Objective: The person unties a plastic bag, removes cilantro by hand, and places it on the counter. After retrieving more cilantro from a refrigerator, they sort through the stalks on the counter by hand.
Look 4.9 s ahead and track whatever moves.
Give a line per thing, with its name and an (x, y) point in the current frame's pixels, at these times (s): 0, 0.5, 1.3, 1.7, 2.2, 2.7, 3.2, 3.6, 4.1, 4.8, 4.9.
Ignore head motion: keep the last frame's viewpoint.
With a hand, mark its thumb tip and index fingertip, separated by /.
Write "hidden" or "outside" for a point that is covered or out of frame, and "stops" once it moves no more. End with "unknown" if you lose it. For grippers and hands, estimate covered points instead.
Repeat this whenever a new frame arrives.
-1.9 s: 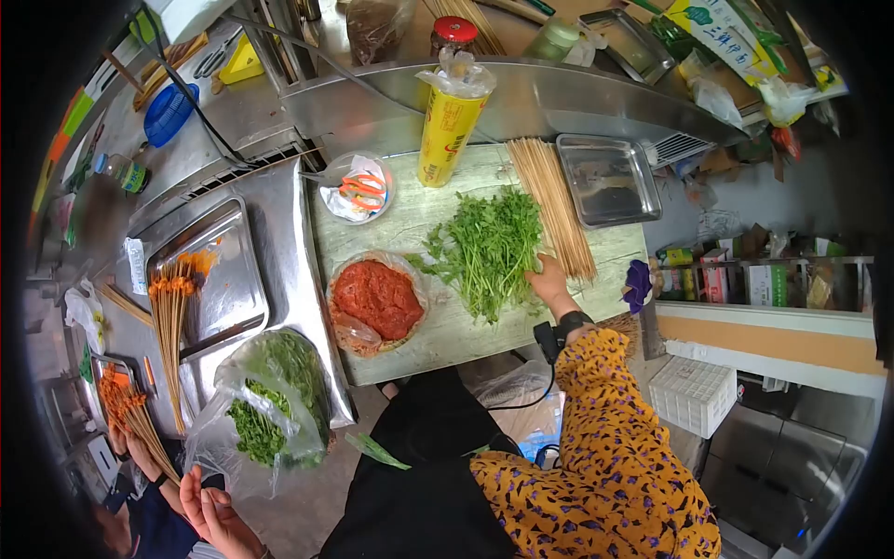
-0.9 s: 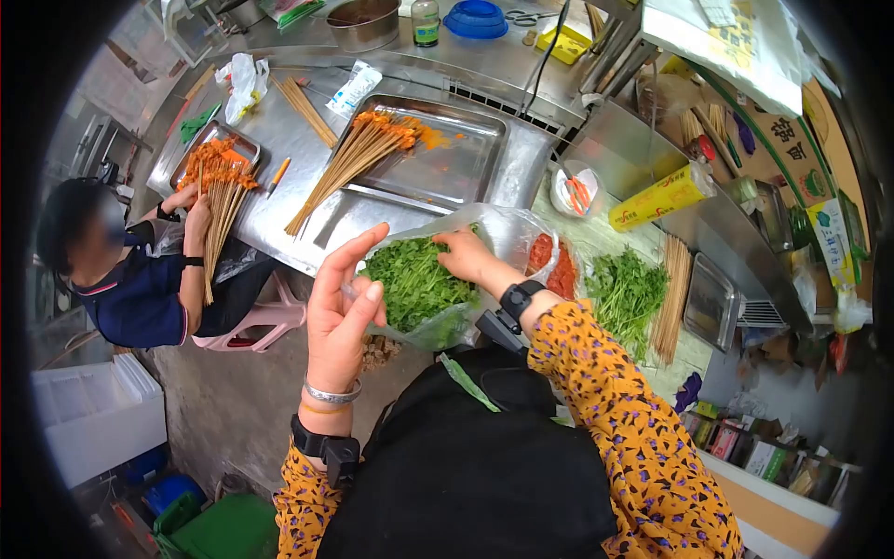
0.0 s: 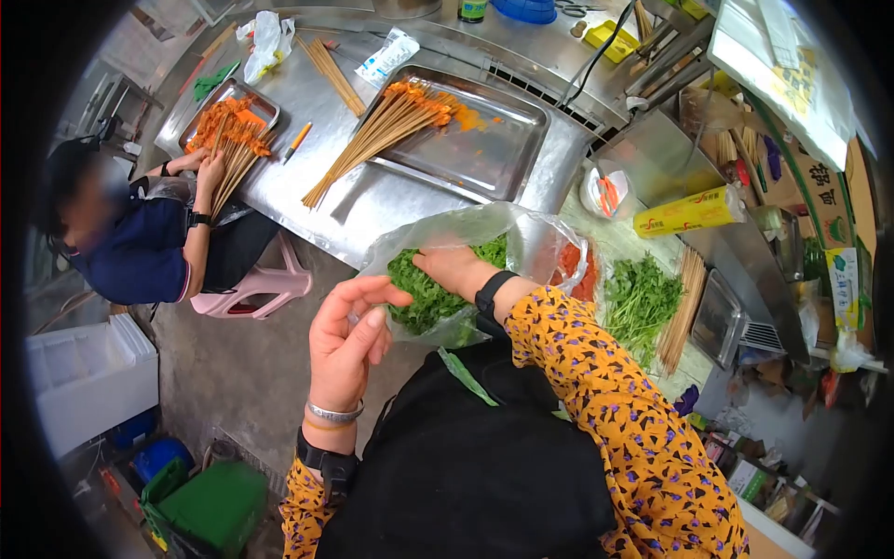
clear plastic bag of cilantro: (444, 279) (437, 277) (438, 284) (485, 265) (513, 261) (517, 251) (559, 261) (491, 292) (460, 321) (486, 313) (523, 335)
bunch of cilantro: hidden (452, 274) (473, 242) (630, 181) (772, 335) (660, 299) (653, 300) stops
left hand: (379, 313)/(383, 279) (363, 299)/(366, 265) (349, 262)/(353, 230) (400, 242)/(405, 211) (439, 213)/(441, 188) (451, 231)/(436, 203) (478, 271)/(465, 228) (381, 326)/(377, 284) (385, 373)/(379, 326) (373, 353)/(361, 311) (312, 351)/(286, 293)
right hand: (432, 272)/(427, 267) (438, 249)/(424, 240) (494, 270)/(471, 236) (628, 217)/(597, 194) (764, 331)/(757, 319) (666, 328)/(676, 324) (638, 301)/(641, 280) (598, 314)/(595, 310) (577, 356)/(574, 342) (581, 298)/(586, 265) (643, 313)/(637, 277)

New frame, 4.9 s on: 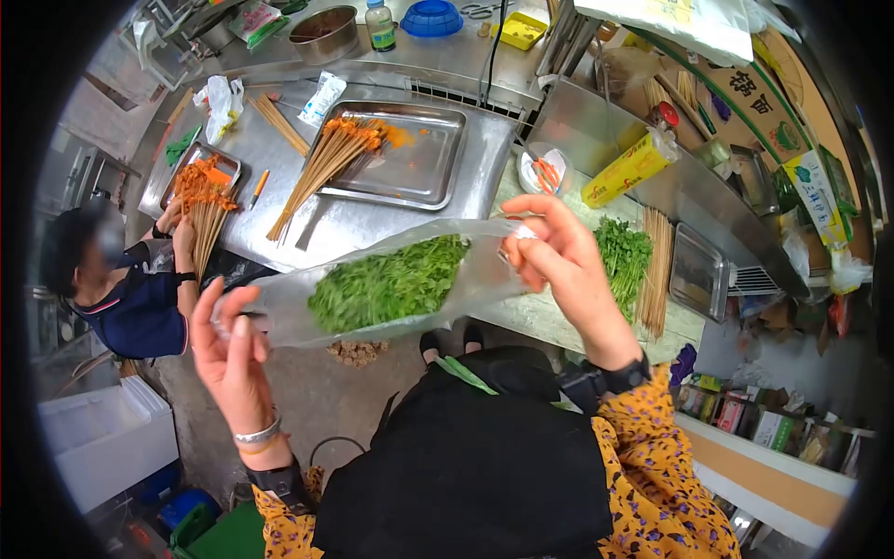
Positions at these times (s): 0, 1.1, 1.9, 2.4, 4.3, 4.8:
clear plastic bag of cilantro: (388, 284) (469, 302) (356, 390) (324, 431) (76, 456) (57, 374)
left hand: (246, 319)/(227, 281) (363, 319)/(365, 294) (370, 351)/(393, 353) (346, 487)/(354, 475) (83, 479)/(87, 475) (61, 390)/(65, 395)
right hand: (515, 249)/(502, 219) (386, 327)/(387, 310) (395, 381)/(374, 354) (353, 481)/(304, 463) (70, 449)/(74, 450) (53, 375)/(57, 374)

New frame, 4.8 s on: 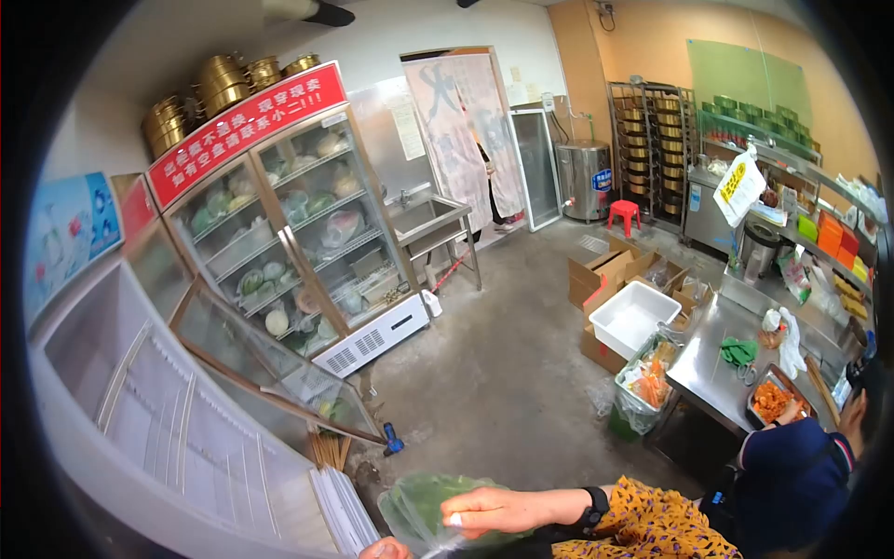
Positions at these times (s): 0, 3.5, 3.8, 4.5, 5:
clear plastic bag of cilantro: (433, 514) hidden (347, 205) (317, 197) (316, 195)
glass refrigerator door: (334, 224) hidden (378, 162) (332, 156) (332, 156)

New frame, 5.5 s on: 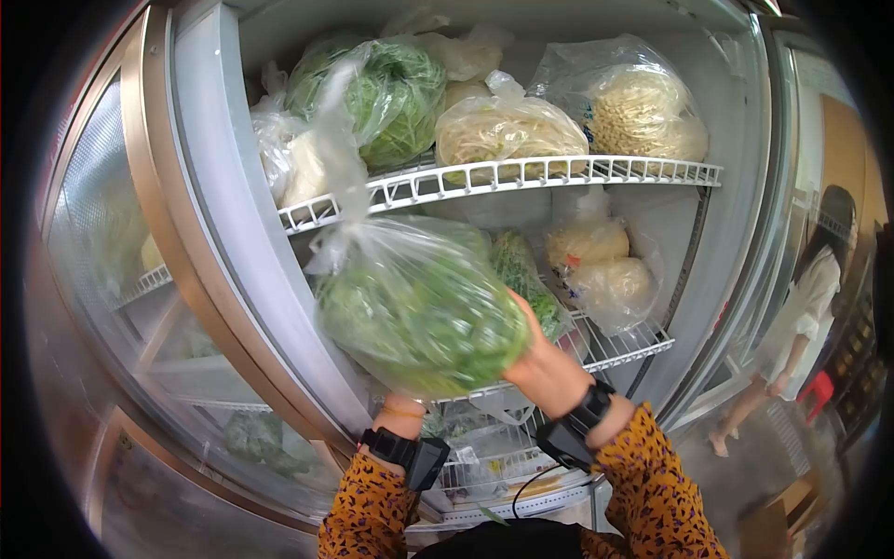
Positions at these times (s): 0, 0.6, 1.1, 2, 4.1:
clear plastic bag of cilantro: (419, 307) (377, 263) (407, 244) (450, 427) hidden
left hand: (458, 348)/(440, 315) (428, 310)/(413, 270) (431, 304)/(428, 273) outside unknown
right hand: (488, 282)/(454, 286) (412, 265)/(419, 237) (508, 421)/(501, 387) unknown

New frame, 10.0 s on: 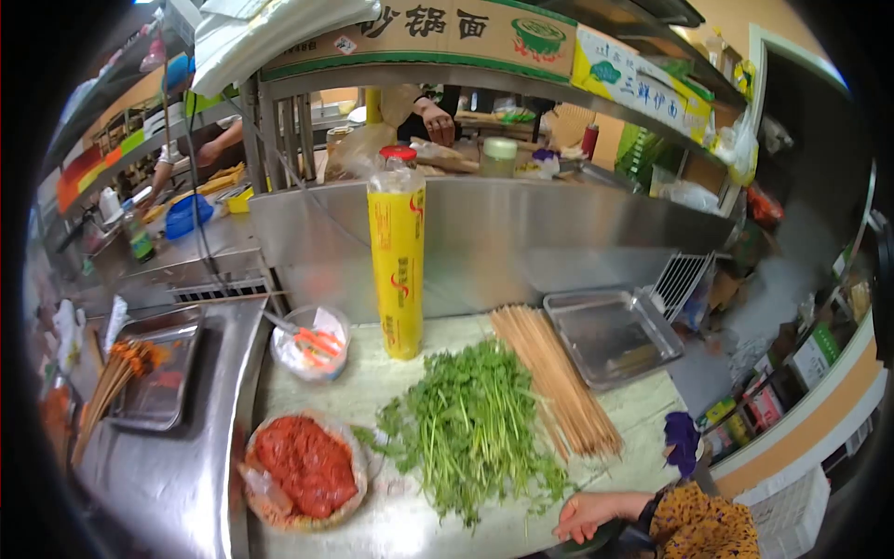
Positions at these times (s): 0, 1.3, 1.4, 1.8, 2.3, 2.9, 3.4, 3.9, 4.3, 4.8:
small cilantro scrap: hidden hidden hidden hidden hidden (464, 517) (459, 518) (497, 521) (504, 521) (622, 523)

